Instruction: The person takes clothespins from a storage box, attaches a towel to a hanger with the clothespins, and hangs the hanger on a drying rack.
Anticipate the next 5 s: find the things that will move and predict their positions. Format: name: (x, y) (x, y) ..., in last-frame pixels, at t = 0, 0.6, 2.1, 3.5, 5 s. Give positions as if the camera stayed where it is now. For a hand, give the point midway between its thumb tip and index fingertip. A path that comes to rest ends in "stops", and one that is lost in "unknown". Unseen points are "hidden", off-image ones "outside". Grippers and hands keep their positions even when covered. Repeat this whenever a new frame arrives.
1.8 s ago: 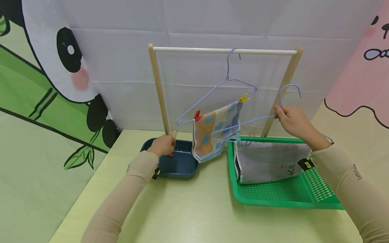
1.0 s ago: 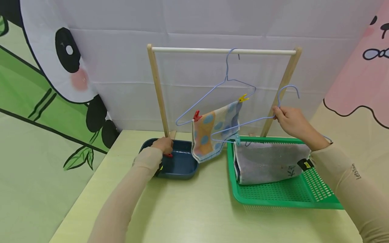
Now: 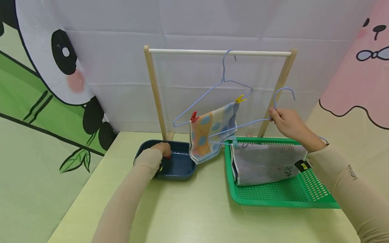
red clothespin: (168, 158) (169, 158) (163, 157) (163, 145) (181, 150)
left hand: (164, 152) (164, 154) (163, 149) (159, 148) (178, 147)

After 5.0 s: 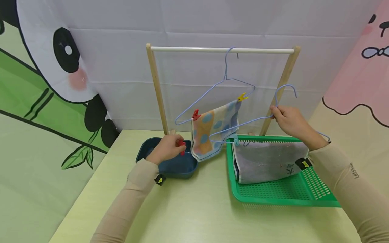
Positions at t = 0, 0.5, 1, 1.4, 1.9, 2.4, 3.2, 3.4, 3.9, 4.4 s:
red clothespin: (182, 148) (189, 148) (199, 147) (204, 146) (207, 146) (214, 147) (217, 149) (219, 150) (230, 152) (235, 155)
blue wire hanger: (274, 122) (273, 121) (273, 121) (279, 118) (282, 116) (279, 119) (274, 127) (273, 127) (270, 131) (268, 133)
gray towel with lettering: (267, 161) (267, 161) (267, 160) (269, 157) (271, 155) (269, 157) (263, 161) (262, 160) (259, 161) (260, 164)
light blue clothespin: (236, 140) (235, 140) (234, 137) (237, 132) (239, 127) (238, 128) (237, 129) (235, 128) (234, 129) (232, 130)
left hand: (180, 145) (187, 147) (196, 148) (200, 148) (204, 148) (211, 149) (215, 152) (217, 152) (225, 152) (232, 154)
right hand: (265, 113) (264, 113) (264, 112) (270, 108) (272, 105) (269, 113) (263, 121) (262, 121) (261, 123) (259, 125)

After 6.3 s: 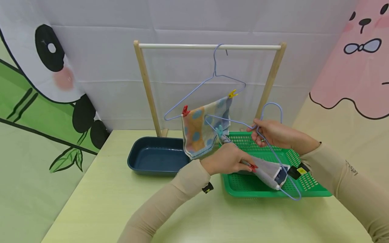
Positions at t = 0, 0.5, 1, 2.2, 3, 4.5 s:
red clothespin: (253, 168) (265, 176) (269, 179) (270, 180) (271, 176) (286, 154)
left hand: (248, 169) (259, 178) (263, 181) (264, 184) (267, 180) (230, 136)
right hand: (245, 126) (243, 126) (244, 126) (244, 126) (243, 127) (253, 128)

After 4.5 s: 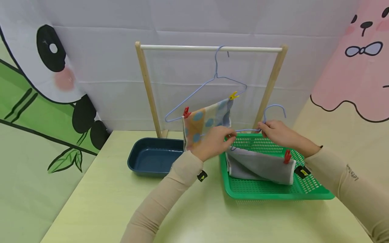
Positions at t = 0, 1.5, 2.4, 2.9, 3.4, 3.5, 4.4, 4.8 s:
blue wire hanger: (262, 134) (260, 120) (245, 117) (235, 107) (232, 98) (233, 97) (242, 89) (244, 85)
gray towel with lettering: (260, 165) (256, 159) (246, 157) (236, 154) (232, 149) (232, 148) (240, 138) (243, 135)
light blue clothespin: hidden (226, 145) (215, 146) (206, 140) (205, 133) (206, 132) (220, 123) (224, 119)
left hand: (230, 138) (217, 139) (206, 139) (196, 132) (194, 124) (195, 122) (210, 115) (214, 111)
right hand: (254, 130) (253, 115) (240, 112) (227, 101) (224, 90) (225, 89) (236, 82) (239, 78)

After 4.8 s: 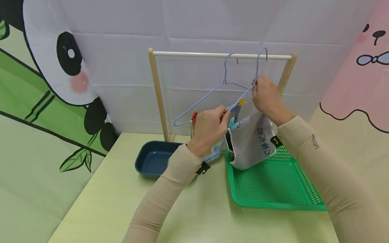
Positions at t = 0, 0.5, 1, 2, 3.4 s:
light blue clothespin: (232, 124) (235, 120) (237, 116) (240, 121) (237, 122)
left hand: (223, 116) (226, 111) (228, 107) (231, 114) (218, 122)
right hand: (248, 84) (250, 80) (251, 77) (252, 86) (256, 92)

